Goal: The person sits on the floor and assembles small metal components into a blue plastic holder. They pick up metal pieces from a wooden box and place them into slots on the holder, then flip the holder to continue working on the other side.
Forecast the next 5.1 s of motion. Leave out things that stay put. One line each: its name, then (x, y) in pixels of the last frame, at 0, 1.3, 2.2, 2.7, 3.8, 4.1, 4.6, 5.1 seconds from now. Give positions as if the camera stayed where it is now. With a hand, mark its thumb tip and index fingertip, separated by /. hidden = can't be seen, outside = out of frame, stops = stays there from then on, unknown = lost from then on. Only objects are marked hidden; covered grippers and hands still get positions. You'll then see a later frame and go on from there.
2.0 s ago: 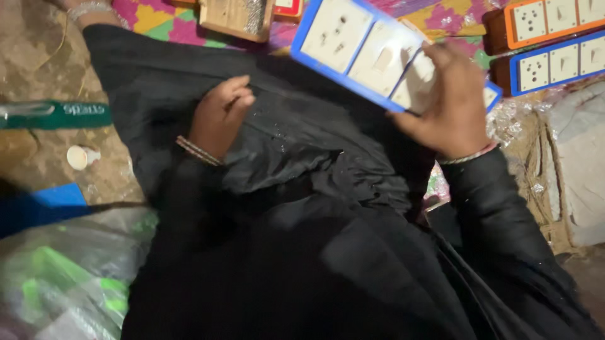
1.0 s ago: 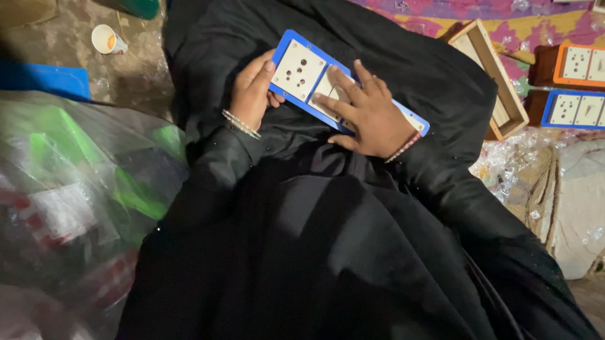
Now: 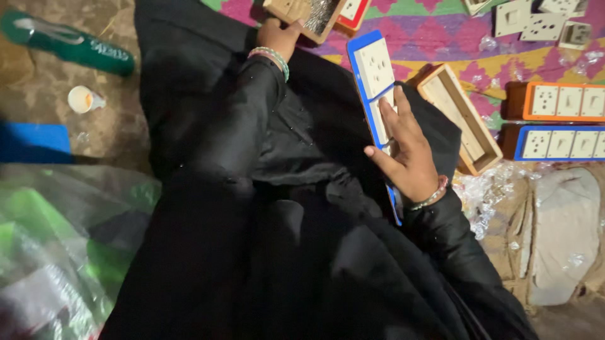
blue switchboard panel: (380, 118) (358, 151) (407, 246) (410, 241) (394, 247) (397, 244) (400, 242) (398, 247)
two-compartment wooden screw box: (304, 11) (198, 125) (229, 194) (217, 185) (227, 220) stops
left hand: (302, 19)/(285, 25) (156, 143)/(152, 143) (177, 188)/(171, 185) (168, 187)/(164, 185) (209, 187)/(205, 180) (212, 192)/(203, 181) (205, 182)/(202, 178) (300, 216)/(296, 212)
right hand: (368, 151)/(382, 100) (369, 156)/(359, 106) (434, 258)/(396, 176) (445, 257)/(407, 178) (414, 259)/(373, 185) (418, 252)/(378, 185) (416, 247)/(375, 187) (412, 250)/(372, 195)

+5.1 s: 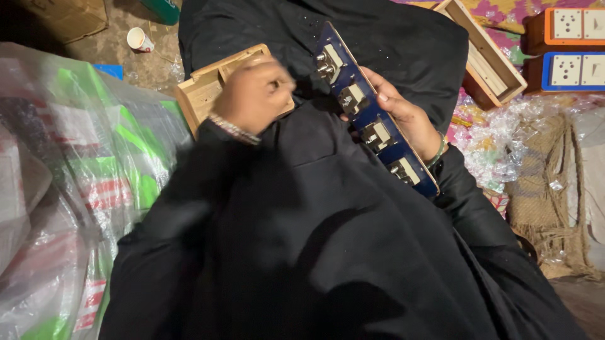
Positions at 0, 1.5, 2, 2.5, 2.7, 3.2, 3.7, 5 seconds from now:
left hand: (288, 86)/(286, 85) (344, 79)/(340, 78) (347, 81)/(339, 81) (344, 82)/(339, 80) (344, 81)/(341, 79) (344, 81)/(339, 81) (346, 82)/(343, 79) (337, 85)/(349, 76)

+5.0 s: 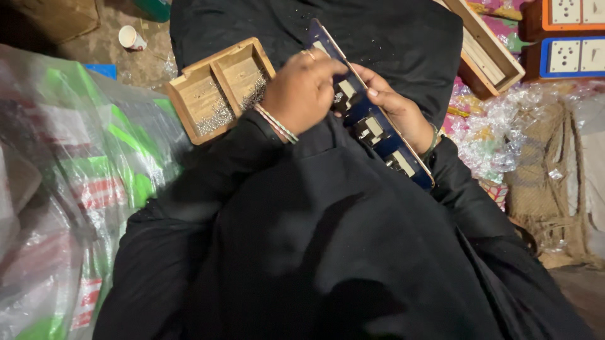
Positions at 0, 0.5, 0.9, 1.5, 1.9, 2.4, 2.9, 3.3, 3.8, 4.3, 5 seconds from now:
blue switchboard panel: (364, 109) (365, 101) (364, 95) (365, 97) (362, 100) (365, 99) (366, 100) (357, 103) (361, 101) (365, 101) (361, 106)
left hand: (329, 77)/(341, 68) (232, 106)/(224, 101) (222, 104)/(220, 98) (247, 84)/(243, 84) (323, 79)/(322, 80) (326, 80)/(325, 78) (327, 82)/(329, 85) (332, 82)/(332, 84) (327, 85)/(326, 88) (339, 106)/(336, 107) (299, 56)/(299, 59)
right hand: (369, 90)/(340, 68) (388, 81)/(355, 46) (392, 75)/(356, 57) (393, 74)/(350, 65) (392, 77)/(347, 73) (396, 80)/(365, 63) (396, 73)/(366, 60) (381, 82)/(348, 59) (390, 81)/(355, 56) (389, 76)/(356, 58) (387, 107)/(350, 60)

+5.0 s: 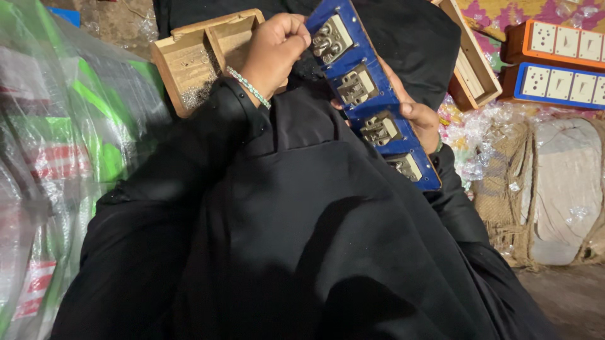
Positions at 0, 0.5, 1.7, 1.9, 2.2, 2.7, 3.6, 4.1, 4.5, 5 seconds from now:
blue switchboard panel: (372, 104) (371, 107) (366, 107) (365, 107) (363, 107) (366, 103) (363, 89) (367, 92) (371, 80) (381, 64)
left hand: (305, 40)/(305, 43) (304, 38)/(304, 39) (308, 40)/(309, 43) (307, 41)/(309, 44) (305, 42)/(306, 45) (296, 42)/(298, 43) (297, 56)/(295, 53) (332, 90)/(329, 88) (344, 87)/(340, 83) (349, 92)/(344, 88)
right hand: (403, 109)/(365, 54) (400, 112)/(363, 62) (390, 104)/(361, 86) (393, 102)/(366, 91) (394, 121)/(361, 93) (386, 120)/(364, 90) (393, 101)/(369, 65) (397, 105)/(371, 70) (407, 92)/(380, 55) (423, 72)/(388, 57)

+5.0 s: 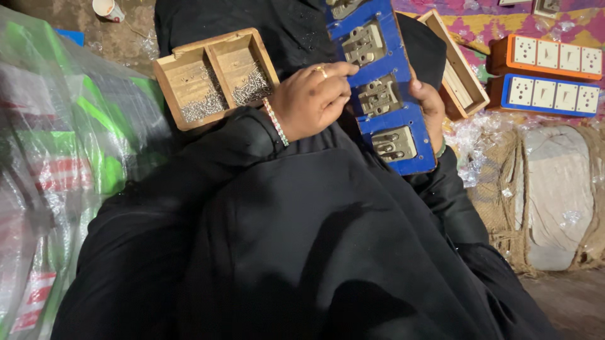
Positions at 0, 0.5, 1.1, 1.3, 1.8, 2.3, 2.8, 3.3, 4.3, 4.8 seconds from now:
blue switchboard panel: (375, 71) (373, 73) (366, 82) (364, 83) (363, 87) (361, 94) (357, 98) (355, 100) (364, 77) (364, 76)
left hand: (345, 97)/(341, 94) (343, 98)/(340, 93) (340, 103)/(337, 98) (338, 104)/(336, 99) (338, 107)/(335, 104) (337, 101)/(333, 100) (335, 102)/(331, 99) (336, 101)/(331, 97) (345, 100)/(344, 91) (344, 100)/(344, 94)
right hand: (416, 78)/(382, 64) (412, 83)/(386, 57) (410, 93)/(365, 85) (410, 91)/(367, 87) (407, 98)/(365, 94) (407, 106)/(374, 103) (404, 109)/(373, 112) (401, 111)/(370, 113) (419, 99)/(368, 97) (419, 96)/(366, 90)

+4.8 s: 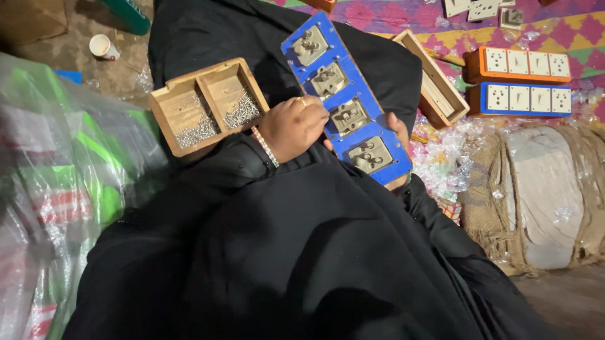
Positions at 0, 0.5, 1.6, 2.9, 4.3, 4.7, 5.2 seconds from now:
blue switchboard panel: (342, 98) (341, 96) (324, 85) (321, 88) (321, 88) (327, 90) (330, 93)
left hand: (325, 121)/(325, 115) (322, 114)/(321, 112) (300, 113)/(305, 108) (303, 110)/(305, 107) (302, 112)/(298, 108) (310, 150)/(313, 132) outside
right hand: (394, 112)/(346, 110) (395, 112)/(340, 112) (382, 99)/(331, 100) (380, 100)/(326, 107) (380, 100)/(323, 107) (384, 103)/(326, 104) (385, 109)/(328, 106)

